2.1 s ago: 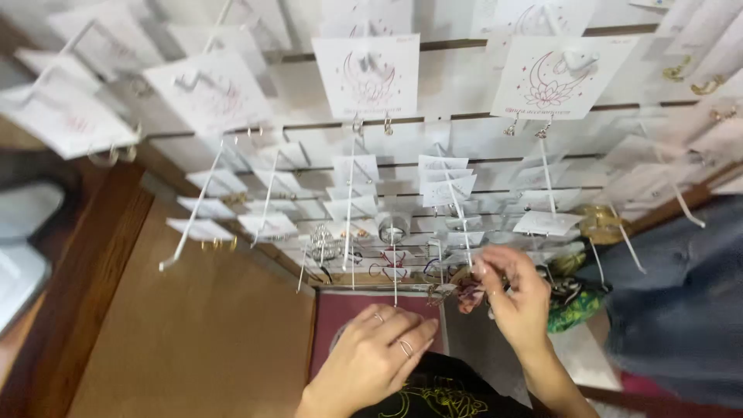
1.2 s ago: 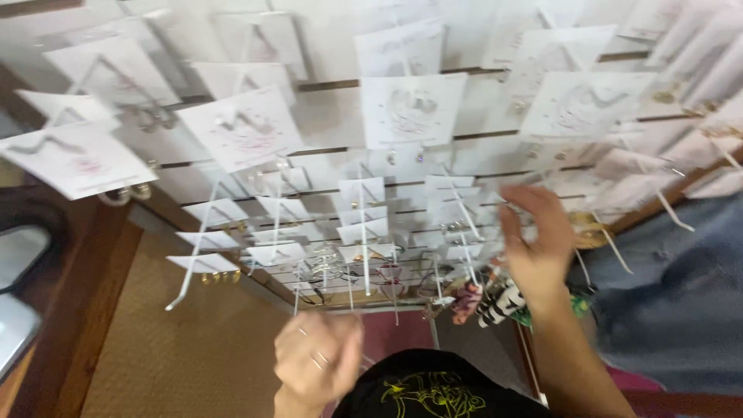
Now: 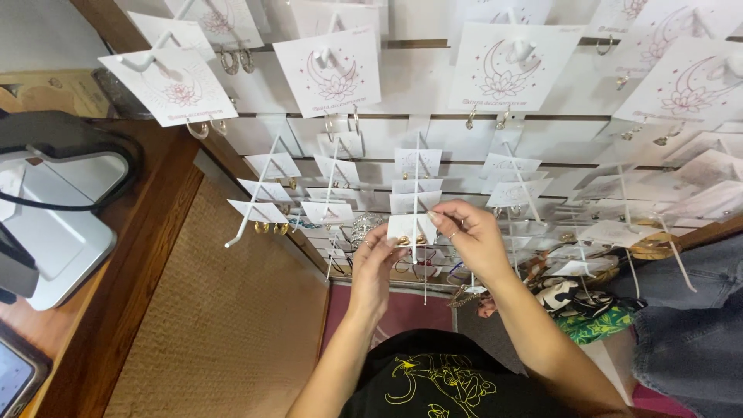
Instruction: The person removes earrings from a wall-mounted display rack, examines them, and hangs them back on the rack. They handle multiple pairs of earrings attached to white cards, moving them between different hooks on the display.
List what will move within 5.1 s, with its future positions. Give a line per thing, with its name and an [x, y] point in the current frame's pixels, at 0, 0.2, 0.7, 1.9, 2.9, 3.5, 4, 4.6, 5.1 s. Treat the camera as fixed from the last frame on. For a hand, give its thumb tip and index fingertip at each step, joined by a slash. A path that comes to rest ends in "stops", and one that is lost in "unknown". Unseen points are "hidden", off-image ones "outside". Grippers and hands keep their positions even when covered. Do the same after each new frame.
white card with chunky gold earrings: [412, 229] [414, 229] [415, 255] [535, 227] [521, 190] stops
white card with small gold stud earrings: [414, 203] [414, 203] [414, 203] [414, 203] [419, 202] [423, 265] [437, 314] [552, 248] [534, 228]
left hand: [392, 240]/[396, 226] [393, 238]/[398, 237] [370, 237]/[405, 198] [518, 228]/[513, 202] [406, 208]/[397, 205] [409, 262]/[406, 260] [416, 304]/[416, 298] [536, 239]/[532, 201] [516, 247]/[520, 215]
right hand: [434, 216]/[431, 210] [433, 214]/[430, 210] [438, 237]/[423, 234] [550, 213]/[552, 211] [493, 244]/[497, 230] [468, 243]/[457, 207] [489, 260]/[431, 221] [563, 228]/[555, 241] [548, 216]/[539, 222]

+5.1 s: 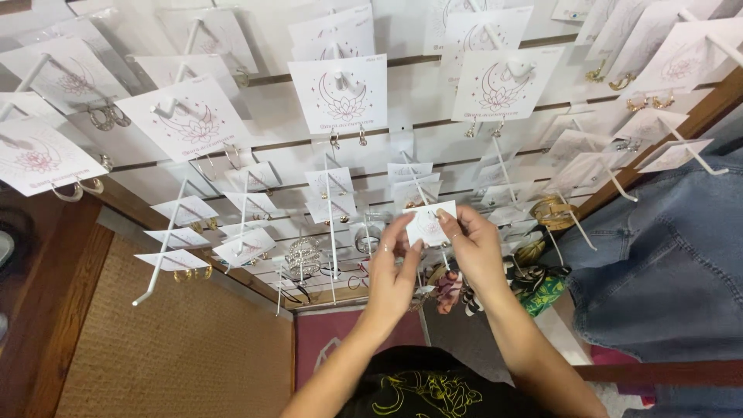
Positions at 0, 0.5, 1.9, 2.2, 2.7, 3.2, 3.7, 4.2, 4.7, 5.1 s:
white card with small gold stud earrings: [431, 224] [416, 205] stops
white card with small gold hoop earrings: [332, 208] [332, 208] [338, 295] [338, 324] [399, 283] [415, 278] [397, 309] [391, 325] [409, 311] [412, 317]
left hand: [417, 245]/[415, 216] [364, 327]/[385, 322] [265, 276]/[321, 230] [270, 285]/[316, 233] [386, 299]/[385, 267] [403, 297]/[409, 285] [406, 303]/[399, 296] [381, 310]/[382, 309] [390, 308]/[393, 303] [399, 314]/[399, 311]
right hand: [441, 212]/[436, 218] [437, 230]/[438, 218] [353, 292]/[353, 288] [359, 315]/[355, 305] [421, 283]/[421, 278] [435, 281]/[435, 277] [413, 314]/[415, 307] [410, 322]/[414, 317] [435, 309]/[428, 301] [458, 195]/[456, 181]

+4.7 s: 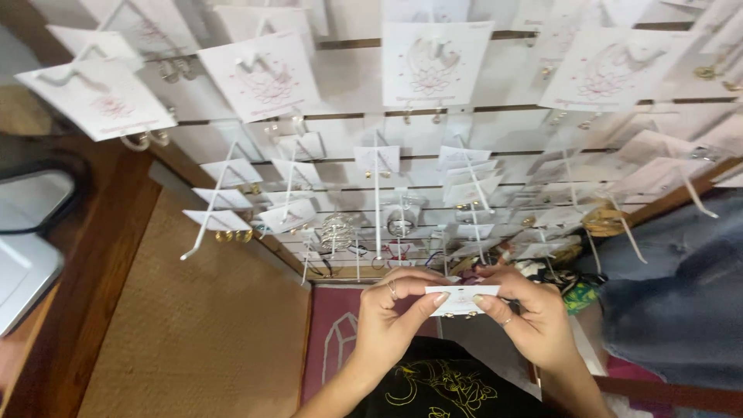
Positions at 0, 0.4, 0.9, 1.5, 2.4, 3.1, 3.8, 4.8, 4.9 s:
white card with small gold stud earrings: [471, 192] [471, 192] [475, 193] [495, 232] [380, 275] [371, 181] [375, 166] stops
white card with small gold hoop earrings: [461, 301] [466, 308] [472, 306] [480, 316] [375, 352] [401, 356] [401, 350] [468, 317] [467, 324]
left hand: [443, 295]/[446, 290] [451, 303]/[450, 300] [454, 300]/[454, 301] [463, 307]/[464, 307] [355, 339]/[354, 343] [380, 344]/[382, 344] [382, 337]/[382, 337] [451, 307]/[448, 310] [449, 312]/[447, 313]
right hand: [482, 302]/[475, 293] [525, 187]/[525, 172] [486, 190]/[486, 186] [502, 200]/[496, 195] [389, 249]/[389, 242] [396, 180]/[382, 167] [398, 165]/[380, 149] [486, 178]/[484, 167] [484, 182]/[480, 173]

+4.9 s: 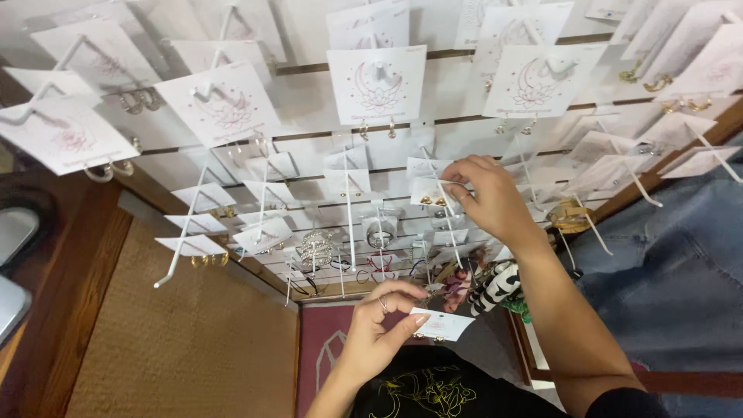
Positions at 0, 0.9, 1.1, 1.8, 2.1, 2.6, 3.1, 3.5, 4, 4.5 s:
white card with chunky gold earrings: [432, 192] [466, 225] [468, 235] [362, 291] [354, 282] [345, 208] [347, 194] stops
white card with small gold hoop earrings: [441, 325] [455, 342] [447, 344] [368, 363] [337, 352] [348, 322] [348, 292] [353, 291] [354, 289] [350, 234]
left hand: [423, 315]/[422, 317] [436, 332]/[433, 332] [429, 333]/[426, 333] [353, 357]/[355, 356] [328, 345]/[329, 344] [336, 316]/[337, 314] [337, 283]/[336, 281] [341, 282]/[342, 280] [343, 273]/[343, 265] [334, 233]/[339, 225]
right hand: [450, 188]/[445, 180] [468, 214]/[455, 205] [478, 215]/[469, 207] [371, 267]/[365, 257] [363, 264]/[359, 255] [368, 207]/[357, 195] [390, 222]/[389, 201] [364, 277]/[361, 278] [367, 271]/[362, 276] [367, 228]/[363, 222]

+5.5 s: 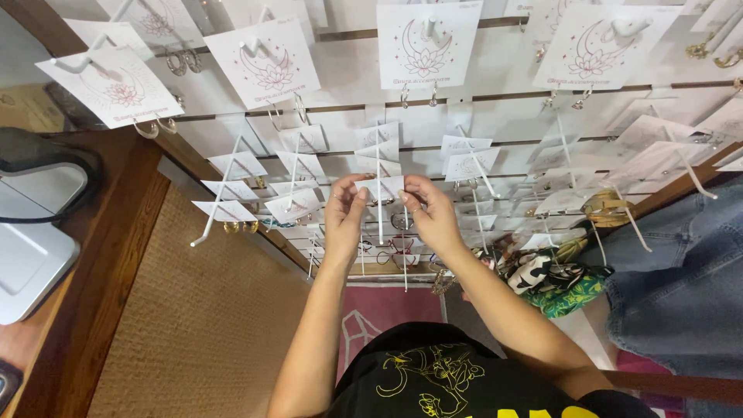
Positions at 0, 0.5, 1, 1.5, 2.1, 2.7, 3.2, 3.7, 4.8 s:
white card with silver hoop earrings: [470, 165] [470, 165] [470, 165] [470, 165] [476, 171] [494, 216] [502, 212] [508, 226] [468, 279]
left hand: [365, 191]/[366, 177] [367, 203]/[359, 188] [364, 212]/[356, 200] [380, 286]/[388, 284] [387, 306]/[392, 298] [453, 283]/[450, 247] [468, 172]/[478, 160] [438, 221]/[478, 220] [450, 279]/[472, 293]
right hand: [402, 193]/[400, 182] [430, 216]/[432, 200] [469, 231]/[474, 218] [502, 157]/[486, 152] [493, 163]/[483, 155] [513, 196]/[499, 192] [516, 188]/[509, 180] [533, 201]/[532, 192] [489, 255]/[486, 244]

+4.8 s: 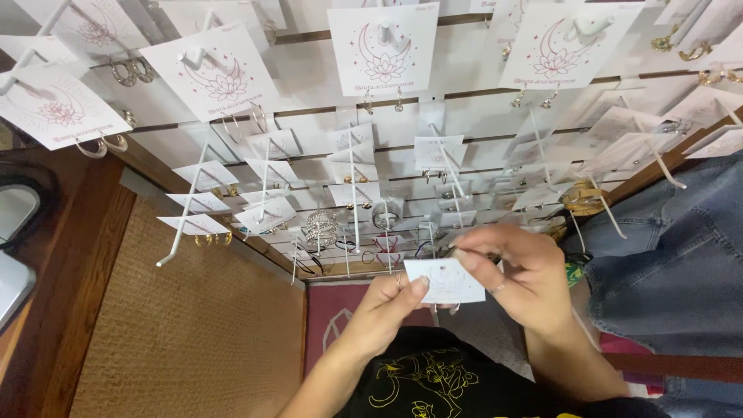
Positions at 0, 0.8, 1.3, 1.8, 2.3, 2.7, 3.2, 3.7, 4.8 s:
white card with silver hoop earrings: [445, 282] [384, 312] [382, 310] [390, 307] [405, 304] [408, 301] [412, 302] [421, 309] [416, 289]
white card with silver earrings: [440, 154] [434, 156] [433, 166] [431, 161] [442, 175] [452, 195] [465, 211] [477, 215] [448, 181]
left hand: [427, 283]/[450, 295] [365, 313]/[391, 323] [362, 310]/[387, 311] [370, 306]/[393, 317] [383, 302]/[391, 323] [390, 299]/[411, 310] [393, 303]/[415, 304] [400, 308]/[422, 310] [398, 288]/[415, 307]
right hand: [464, 257]/[460, 246] [440, 149]/[437, 135] [454, 147]/[433, 143] [468, 141]/[457, 125] [454, 189]/[467, 164] [469, 195]/[476, 182] [482, 204]/[487, 187] [488, 206]/[478, 192] [470, 181]/[470, 175]

